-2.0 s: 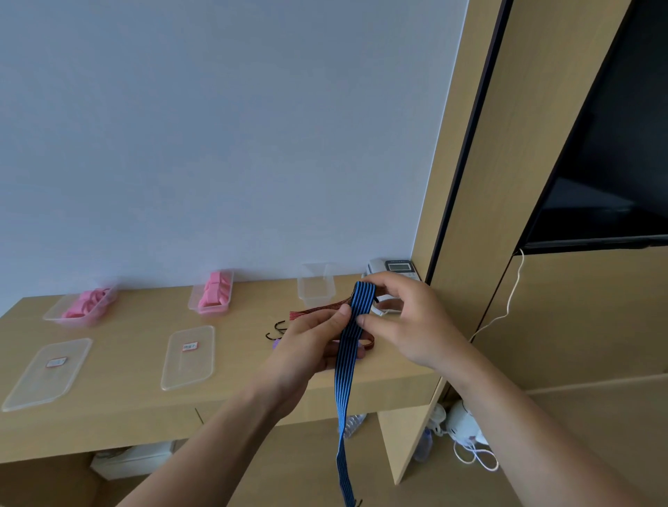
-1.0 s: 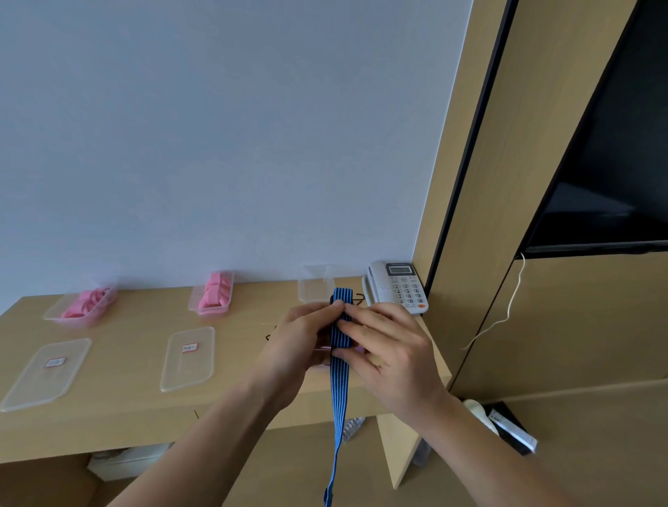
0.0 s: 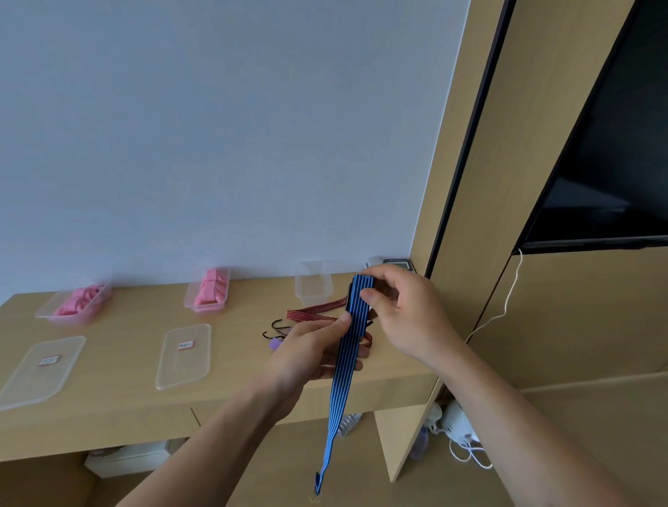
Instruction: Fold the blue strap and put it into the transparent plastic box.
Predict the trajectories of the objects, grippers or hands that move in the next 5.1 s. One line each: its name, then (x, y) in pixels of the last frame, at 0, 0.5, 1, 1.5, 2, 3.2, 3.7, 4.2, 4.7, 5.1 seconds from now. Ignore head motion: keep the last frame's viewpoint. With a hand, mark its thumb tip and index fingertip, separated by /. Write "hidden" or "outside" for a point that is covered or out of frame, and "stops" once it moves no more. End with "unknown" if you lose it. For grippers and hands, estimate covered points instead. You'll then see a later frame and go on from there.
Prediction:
blue striped strap with hooks: (349, 350) (347, 355) (342, 362) (340, 357) (342, 359) (344, 363) (344, 374) (347, 358) (344, 370) (336, 359)
left hand: (349, 310)/(366, 333) (341, 303)/(361, 329) (339, 307)/(355, 320) (342, 317)/(358, 315) (338, 306)/(361, 325) (337, 315)/(354, 324) (347, 324)/(355, 320) (337, 314)/(364, 346) (330, 306)/(358, 328) (335, 323)/(348, 328)
right hand: (364, 288)/(359, 275) (364, 298)/(361, 277) (356, 345)/(347, 326) (356, 314)/(352, 292) (355, 307)/(349, 293) (352, 353)/(347, 341) (351, 336)/(341, 311) (362, 317)/(362, 286) (353, 343)/(355, 316) (339, 368)/(344, 349)

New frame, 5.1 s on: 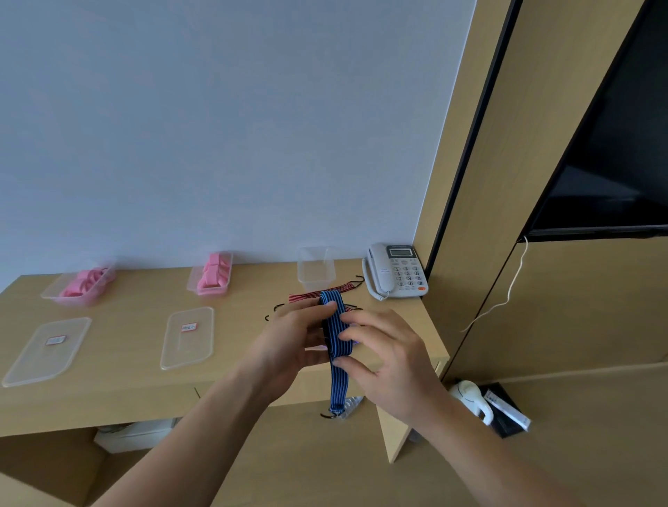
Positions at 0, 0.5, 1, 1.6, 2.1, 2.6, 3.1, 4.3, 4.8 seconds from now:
blue striped strap with hooks: (337, 341) (340, 344) (349, 340) (339, 338) (340, 336) (347, 324) (349, 320) (302, 329) (258, 351)
left hand: (336, 305)/(349, 311) (350, 318)/(348, 301) (344, 303)/(363, 339) (329, 292)/(356, 322) (344, 314)/(356, 315) (333, 303)/(360, 335) (341, 352)/(355, 339) (304, 310)/(308, 311) (257, 336)/(270, 335)
right hand: (340, 350)/(345, 331) (346, 334)/(341, 293) (357, 313)/(358, 267) (352, 332)/(348, 306) (354, 315)/(352, 288) (360, 301)/(360, 274) (361, 304)/(360, 266) (322, 376)/(320, 359) (279, 365)/(267, 340)

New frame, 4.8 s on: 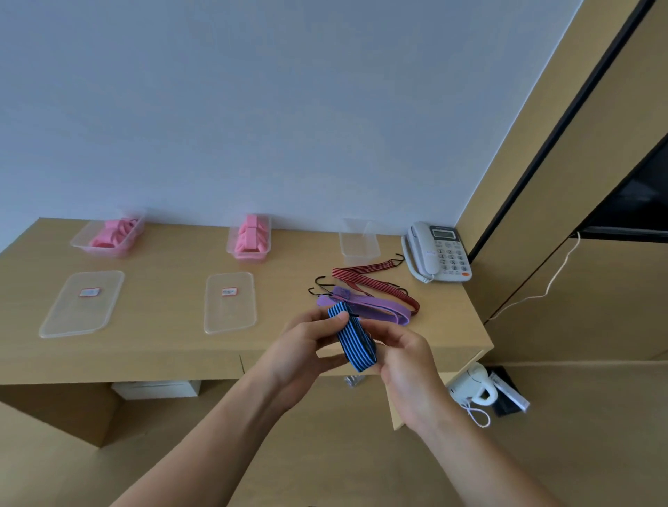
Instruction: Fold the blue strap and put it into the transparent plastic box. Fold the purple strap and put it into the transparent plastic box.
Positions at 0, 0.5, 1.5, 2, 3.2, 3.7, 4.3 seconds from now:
blue striped strap with hooks: (353, 337) (330, 307) (349, 240) stops
purple striped strap with hooks: (367, 306) (367, 306) (367, 306) (367, 306) (348, 304) (348, 306) (352, 298)
left hand: (347, 319)/(354, 318) (331, 293)/(333, 293) (345, 244)/(340, 243) (343, 248)/(343, 240) (316, 294)/(315, 286) (316, 302)/(314, 295) (318, 303)/(320, 299)
right hand: (363, 349)/(355, 324) (332, 296)/(329, 290) (347, 238)/(351, 231) (350, 234)/(349, 229) (352, 303)/(357, 299) (353, 311)/(359, 298) (365, 301)/(360, 293)

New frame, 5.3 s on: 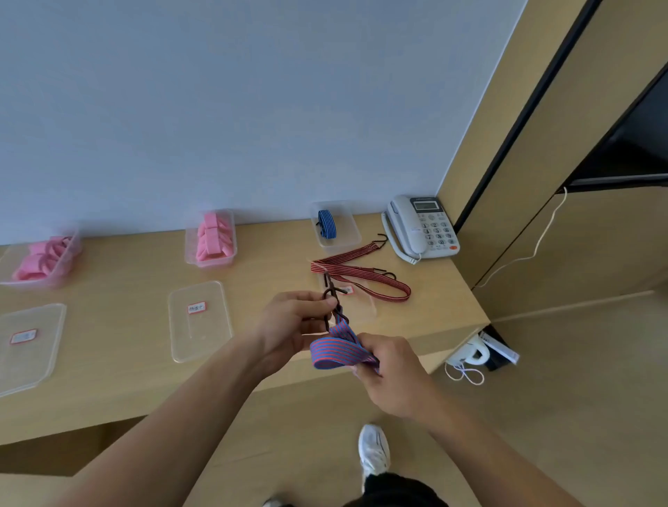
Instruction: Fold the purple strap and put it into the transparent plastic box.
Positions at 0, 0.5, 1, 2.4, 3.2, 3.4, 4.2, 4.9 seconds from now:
purple striped strap with hooks: (340, 348) (371, 400) (458, 373) (416, 322) (391, 318) (390, 324) (396, 328) (389, 320)
left hand: (339, 309)/(339, 309) (399, 319)/(401, 331) (453, 299)/(454, 306) (415, 277)/(426, 251) (395, 288)/(397, 273) (396, 305)/(402, 298) (379, 267)/(402, 272) (388, 278)/(380, 244)
right hand: (355, 362)/(349, 366) (431, 316)/(425, 313) (466, 290)/(443, 287) (422, 290)/(419, 282) (404, 260)/(402, 247) (403, 255)/(401, 240) (408, 289)/(412, 276) (412, 272)/(411, 249)

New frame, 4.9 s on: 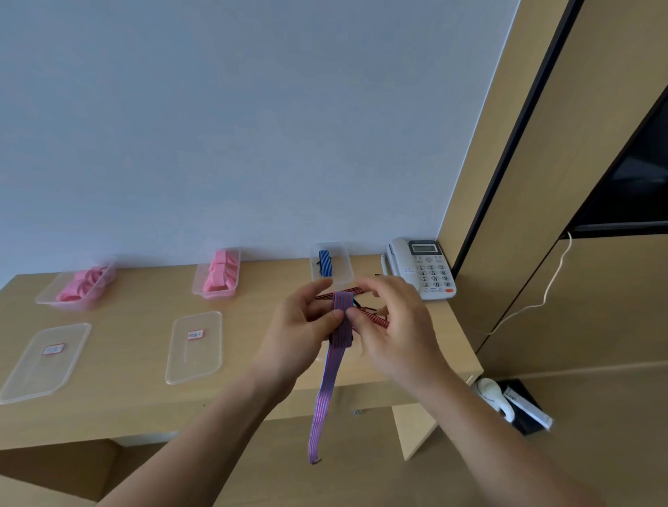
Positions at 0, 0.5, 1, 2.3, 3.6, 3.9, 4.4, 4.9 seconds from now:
purple striped strap with hooks: (336, 352) (352, 352) (354, 341) (347, 355) (348, 337) (347, 347) (339, 339) (340, 345)
left hand: (336, 312)/(332, 280) (356, 314)/(364, 325) (350, 317)/(362, 332) (343, 309)/(362, 308) (339, 281)/(363, 303) (338, 280)/(362, 293) (333, 292)/(354, 292) (338, 294)/(344, 289)
right hand: (353, 307)/(353, 285) (363, 292)/(357, 285) (363, 285)/(360, 277) (359, 321)/(356, 303) (359, 277)/(360, 254) (361, 308)/(352, 285) (348, 303)/(346, 278) (348, 302)/(343, 282)

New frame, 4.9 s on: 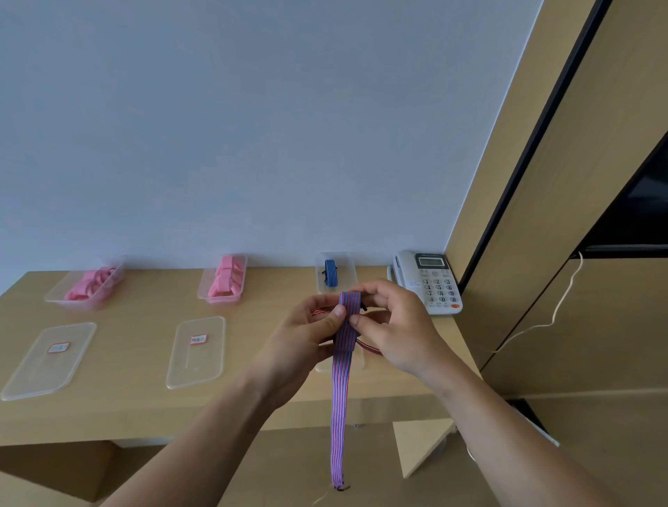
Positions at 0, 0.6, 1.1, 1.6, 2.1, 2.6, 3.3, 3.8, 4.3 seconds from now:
left hand: (342, 308)/(349, 303) (351, 298)/(367, 329) (338, 292)/(359, 310) (333, 305)/(349, 304) (337, 307)/(336, 288) (345, 301)/(370, 314) (346, 300)/(366, 318) (337, 306)/(353, 306) (342, 322)/(360, 313)
right hand: (352, 316)/(348, 296) (361, 302)/(353, 282) (363, 304)/(358, 284) (346, 337)/(338, 324) (340, 330)/(332, 303) (352, 306)/(351, 289) (357, 318)/(356, 293) (337, 343)/(341, 324) (346, 333)/(333, 303)

